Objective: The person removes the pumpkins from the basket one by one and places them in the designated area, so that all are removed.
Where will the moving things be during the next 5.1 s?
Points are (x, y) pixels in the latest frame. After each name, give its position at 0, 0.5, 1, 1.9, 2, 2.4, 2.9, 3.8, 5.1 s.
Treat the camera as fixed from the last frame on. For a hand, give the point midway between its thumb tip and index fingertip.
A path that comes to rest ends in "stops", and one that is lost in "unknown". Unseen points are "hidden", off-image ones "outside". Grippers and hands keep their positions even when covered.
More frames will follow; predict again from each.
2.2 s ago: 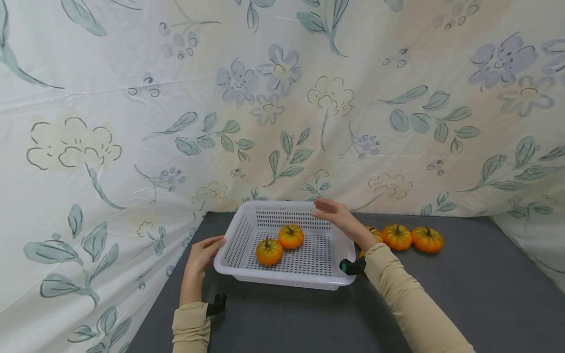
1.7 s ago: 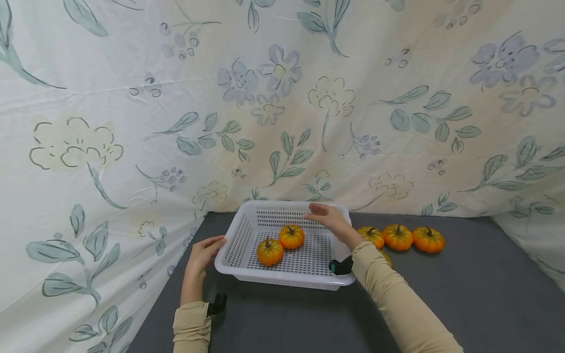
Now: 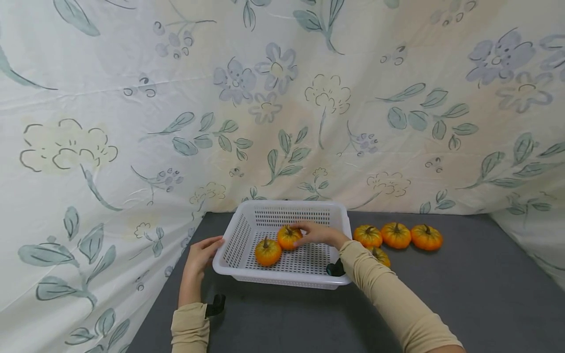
small orange pumpkin: (289, 238) (290, 248) (289, 248) (290, 233) (290, 231) (294, 226) (310, 220) (339, 224) (384, 237)
right hand: (293, 236) (294, 243) (294, 243) (295, 230) (295, 229) (301, 224) (318, 218) (351, 222) (397, 236)

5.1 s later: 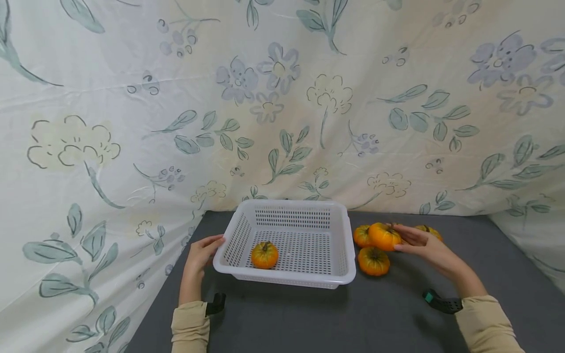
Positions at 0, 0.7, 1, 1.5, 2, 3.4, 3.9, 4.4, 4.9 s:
small orange pumpkin: (384, 236) (399, 249) (402, 254) (403, 259) stops
right hand: (397, 236) (413, 249) (414, 253) (413, 256) (416, 255) (399, 225) (378, 218) (361, 214) (346, 212)

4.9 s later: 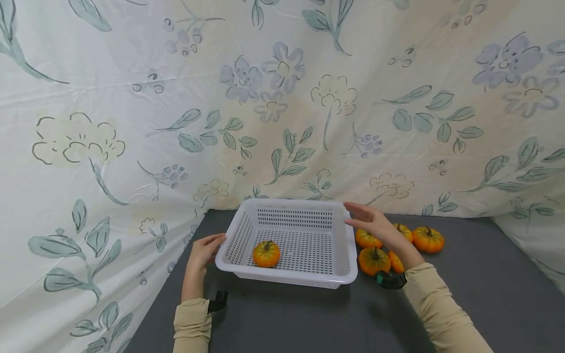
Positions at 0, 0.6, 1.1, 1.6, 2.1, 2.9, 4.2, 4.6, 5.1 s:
right hand: (349, 212) (338, 215) (332, 218) (326, 219) (315, 222) (298, 222) (286, 221) (278, 230) (273, 243)

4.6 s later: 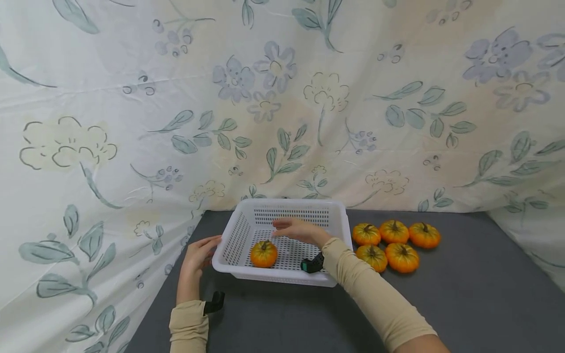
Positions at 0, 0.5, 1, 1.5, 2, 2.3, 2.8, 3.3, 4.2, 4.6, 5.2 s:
small orange pumpkin: (264, 254) (264, 254) (262, 257) (264, 262) (264, 263) (263, 263) (261, 256) (265, 244) (292, 229) (309, 225) (338, 219)
right hand: (274, 230) (269, 242) (268, 252) (268, 259) (268, 259) (268, 259) (267, 250) (272, 239) (300, 225) (319, 220) (349, 214)

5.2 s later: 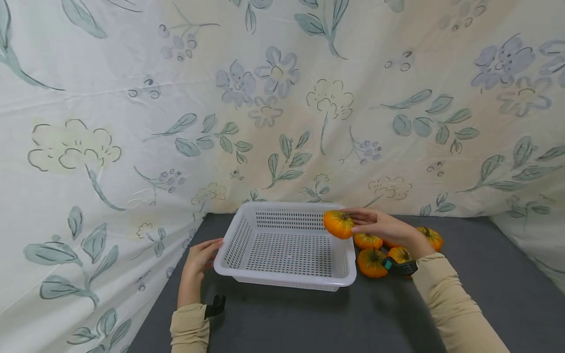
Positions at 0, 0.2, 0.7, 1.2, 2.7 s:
small orange pumpkin: (339, 225) (347, 223) (370, 230) (394, 236) (437, 265)
right hand: (350, 220) (358, 220) (383, 227) (408, 234) (451, 264)

